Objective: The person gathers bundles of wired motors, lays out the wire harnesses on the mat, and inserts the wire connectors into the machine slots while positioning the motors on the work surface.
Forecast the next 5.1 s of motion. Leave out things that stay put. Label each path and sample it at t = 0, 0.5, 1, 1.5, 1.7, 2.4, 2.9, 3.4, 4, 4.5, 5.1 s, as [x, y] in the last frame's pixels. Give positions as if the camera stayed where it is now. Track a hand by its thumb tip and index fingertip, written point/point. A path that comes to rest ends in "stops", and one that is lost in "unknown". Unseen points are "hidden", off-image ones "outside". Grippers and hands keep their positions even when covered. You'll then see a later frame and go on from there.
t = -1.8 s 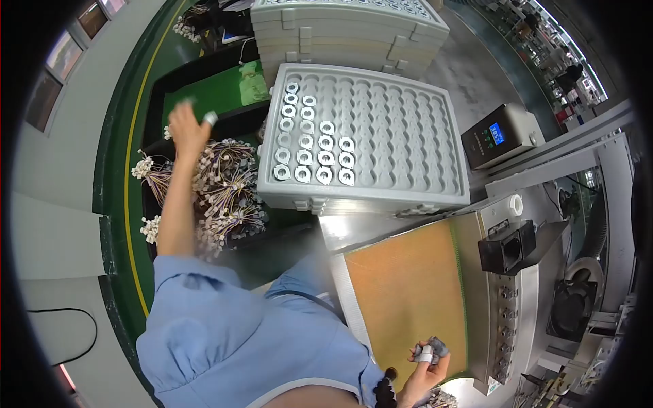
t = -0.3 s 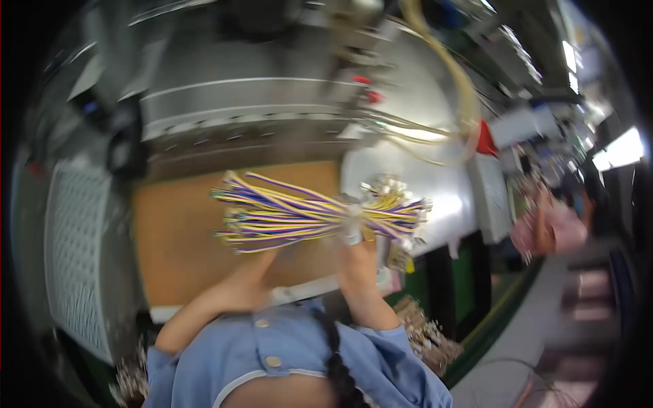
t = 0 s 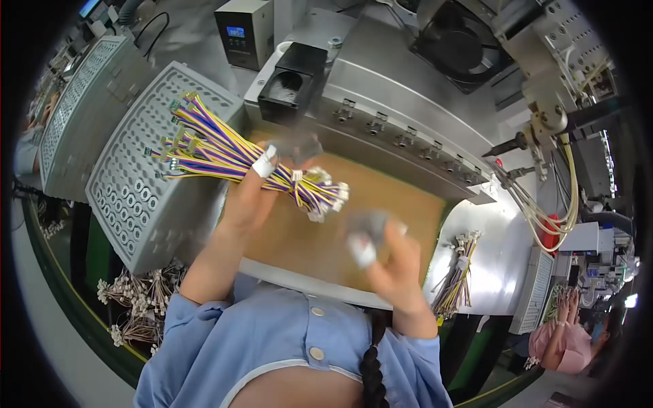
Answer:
bundle of yellow and purple wire harnesses: [250, 165] [232, 166] [241, 174] [278, 200] [287, 196] [314, 202] [337, 201] [328, 217] [318, 229] stops
white paper bundle wrap: [296, 184] [303, 195] [308, 204] [314, 213] [457, 213] [472, 253] hidden hidden hidden hidden hidden
left hand: [267, 157]/[285, 148] [243, 148]/[255, 135] [244, 176]/[268, 188] [302, 229]/[334, 216] [302, 195]/[324, 164] [353, 191]/[364, 173] [308, 198]/[318, 178] [296, 229]/[290, 195] [253, 179]/[257, 159] [278, 188]/[279, 176] [124, 188]/[125, 167]
right hand: [335, 260]/[335, 219] [340, 199]/[356, 178] [303, 207]/[310, 177] [319, 222]/[314, 198] [450, 223]/[463, 205] [347, 240]/[354, 222] [364, 200]/[360, 188] [360, 237]/[382, 189] [342, 196]/[338, 184] [374, 194]/[371, 180] [324, 183]/[326, 181]

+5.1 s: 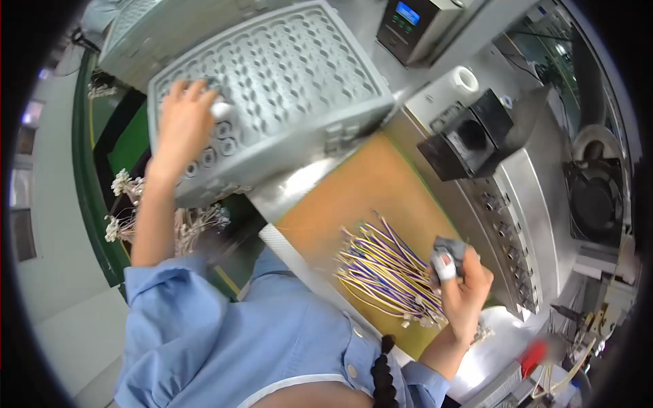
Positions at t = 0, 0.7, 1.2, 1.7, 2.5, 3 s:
small silver motor: hidden [426, 266] [423, 282] [447, 271] [488, 203] [490, 200]
left hand: [199, 114]/[212, 90] [414, 273]/[434, 249] [401, 269]/[424, 266] [427, 257]/[450, 243] [370, 256]/[383, 247] [355, 243]/[370, 239]
right hand: [439, 259]/[440, 255] [431, 285]/[436, 282] [429, 294]/[438, 293] [439, 289]/[439, 272] [500, 210]/[474, 199] outside

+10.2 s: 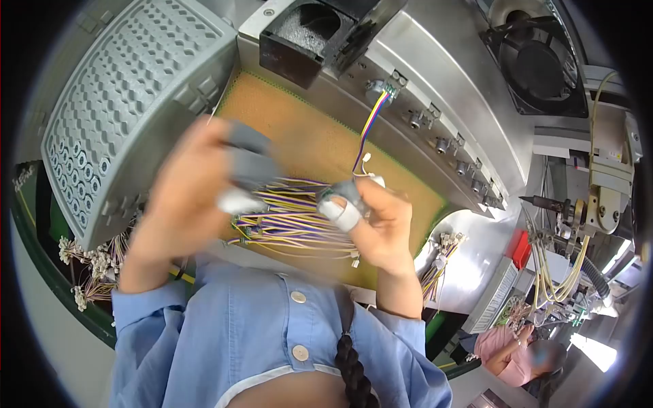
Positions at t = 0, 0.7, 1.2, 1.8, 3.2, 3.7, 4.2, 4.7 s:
yellow and purple wire harness: hidden hidden hidden [388, 198] [396, 151] stops
small silver motor: hidden [330, 225] [370, 189] [428, 170] [414, 117] stops
left hand: [244, 192]/[254, 149] [306, 223]/[326, 204] [308, 231]/[330, 200] [251, 184]/[265, 172] [54, 145]/[50, 127] [49, 161]/[44, 143] [322, 194]/[341, 169] [324, 199]/[343, 176]
right hand: [329, 209]/[337, 207] [340, 241]/[347, 234] [370, 210]/[368, 189] [440, 178]/[410, 158] [303, 186]/[297, 164] [344, 194]/[353, 186] [347, 204]/[356, 202] [352, 216]/[365, 211]

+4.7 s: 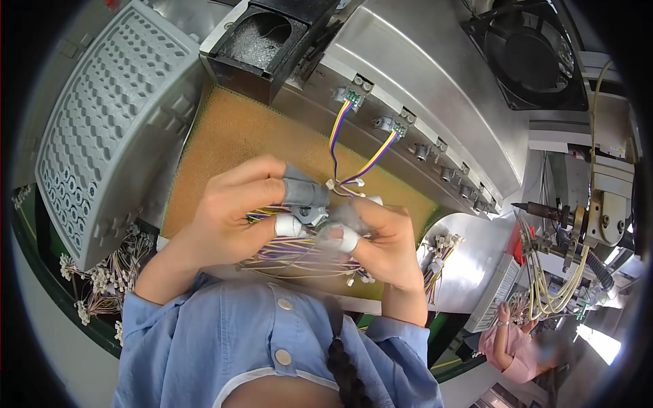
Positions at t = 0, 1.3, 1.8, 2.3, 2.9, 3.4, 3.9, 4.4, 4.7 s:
yellow and purple wire harness: [369, 163] [369, 163] [369, 163] [369, 163] [369, 163] [369, 163] [369, 163] [378, 147] [381, 145]
yellow and purple wire harness: hidden hidden hidden hidden hidden hidden [374, 191] [392, 185] [392, 185]
small silver motor: [313, 215] [330, 227] [336, 235] [333, 230] [341, 242] [356, 216] [418, 154] stops
left hand: [290, 222]/[308, 197] [306, 236]/[326, 213] [316, 247]/[327, 222] [311, 238]/[325, 215] [309, 247]/[331, 231] [324, 240]/[337, 209] [294, 244]/[319, 225] [373, 156]/[371, 140] [376, 155]/[368, 141]
right hand: [320, 237]/[337, 230] [342, 247]/[354, 243] [349, 257]/[357, 253] [346, 252]/[368, 248] [355, 261]/[356, 258] [362, 237]/[348, 221] [436, 163]/[396, 153] [438, 217]/[434, 213] [432, 145]/[446, 165]

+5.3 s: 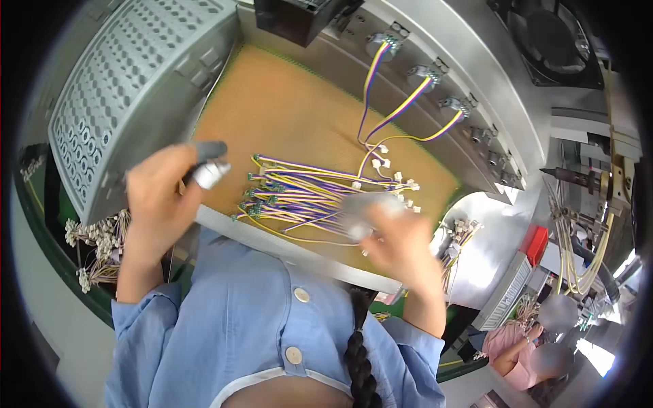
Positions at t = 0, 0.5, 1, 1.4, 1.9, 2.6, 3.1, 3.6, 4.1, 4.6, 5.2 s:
yellow and purple wire harness: hidden hidden hidden hidden hidden [464, 224] [435, 165] [444, 168] stops
small silver motor: hidden hidden hidden [358, 189] [377, 213] [501, 221] [465, 146] [476, 137] stops
left hand: [223, 171]/[222, 152] [72, 135]/[70, 112] [245, 160]/[262, 117] [343, 195]/[360, 165] [350, 201]/[373, 187] [261, 134]/[258, 106] [248, 147]/[244, 119] [185, 132]/[175, 104] [249, 175]/[257, 160] [278, 165]/[284, 149] [172, 152]/[165, 123]
right hand: [359, 224]/[361, 213] [340, 204]/[339, 178] [348, 189]/[355, 179] [371, 212]/[388, 207] [390, 213]/[383, 207] [516, 224]/[493, 205] [487, 145]/[452, 136] [537, 212]/[540, 203] [537, 177]/[549, 172] [512, 207]/[523, 199] [317, 195]/[320, 170]

